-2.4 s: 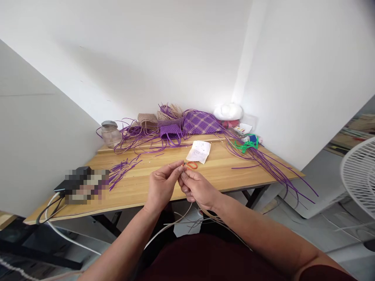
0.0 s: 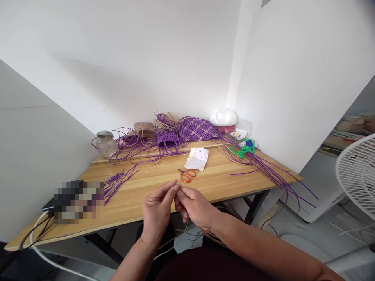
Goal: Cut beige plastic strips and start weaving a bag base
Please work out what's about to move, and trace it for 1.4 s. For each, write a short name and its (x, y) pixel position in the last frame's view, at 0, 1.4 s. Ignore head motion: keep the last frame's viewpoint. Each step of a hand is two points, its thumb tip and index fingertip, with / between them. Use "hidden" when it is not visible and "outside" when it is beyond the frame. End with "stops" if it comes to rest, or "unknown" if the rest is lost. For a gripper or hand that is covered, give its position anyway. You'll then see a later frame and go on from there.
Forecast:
bundle of beige plastic strips: (184, 211) (191, 199)
left hand: (178, 187)/(177, 181) (172, 162)/(171, 158)
right hand: (175, 187)/(177, 202) (178, 170)/(179, 179)

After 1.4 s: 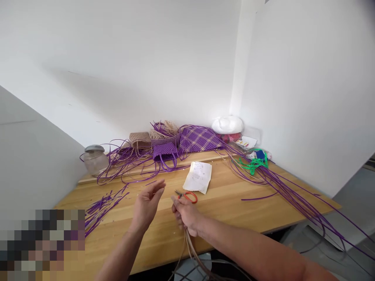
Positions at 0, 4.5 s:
bundle of beige plastic strips: (190, 244) (161, 214)
left hand: (164, 188)/(164, 181) (192, 135)/(188, 125)
right hand: (173, 198)/(174, 210) (163, 221)/(163, 225)

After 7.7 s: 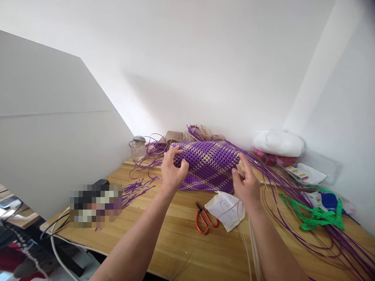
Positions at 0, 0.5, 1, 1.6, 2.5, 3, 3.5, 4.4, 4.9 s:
bundle of beige plastic strips: (254, 246) (264, 247) (264, 253) (264, 257) (265, 267) (265, 266) (264, 265) stops
left hand: (183, 161)/(184, 153) (175, 166)/(177, 150) (174, 163)/(176, 150) (182, 161)/(179, 149) (183, 160)/(181, 149) (184, 159)/(182, 148) (184, 160)/(184, 148) (185, 160)/(184, 144) (189, 164)/(178, 141)
right hand: (234, 169)/(241, 154) (251, 187)/(250, 183) (249, 191)/(247, 189) (248, 191)/(246, 189) (247, 192)/(242, 191) (246, 192)/(242, 193) stops

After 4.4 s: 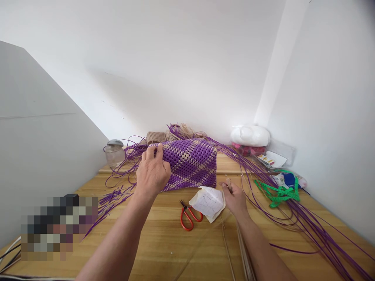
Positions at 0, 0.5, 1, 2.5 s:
bundle of beige plastic strips: (241, 246) (241, 244) (242, 246) (226, 243)
purple and beige plaid woven bag: (183, 163) (182, 164) (185, 157) (214, 152)
left hand: (162, 160)/(161, 144) (167, 164)/(153, 141) (166, 162)/(161, 160) (209, 189)/(217, 193)
right hand: (223, 184)/(220, 184) (223, 184)/(220, 184) (221, 184)/(217, 186) (223, 175)/(223, 185)

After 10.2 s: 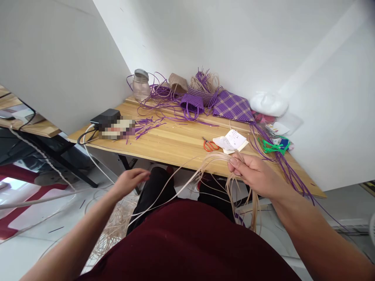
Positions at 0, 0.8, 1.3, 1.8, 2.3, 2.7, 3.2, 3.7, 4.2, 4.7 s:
bundle of beige plastic strips: (218, 158) (219, 159) (222, 163) (255, 141) (243, 156) (236, 183) (238, 188) (284, 154) (237, 175) (200, 187)
left hand: (151, 173)/(151, 176) (190, 165)/(191, 155) (189, 154)/(185, 153) unknown
right hand: (229, 159)/(232, 171) (229, 161)/(229, 174) (246, 166)/(247, 181) (277, 139)/(280, 152) (247, 152)/(251, 165) (238, 182)/(245, 196) (242, 189)/(251, 202) (365, 136)/outside unknown

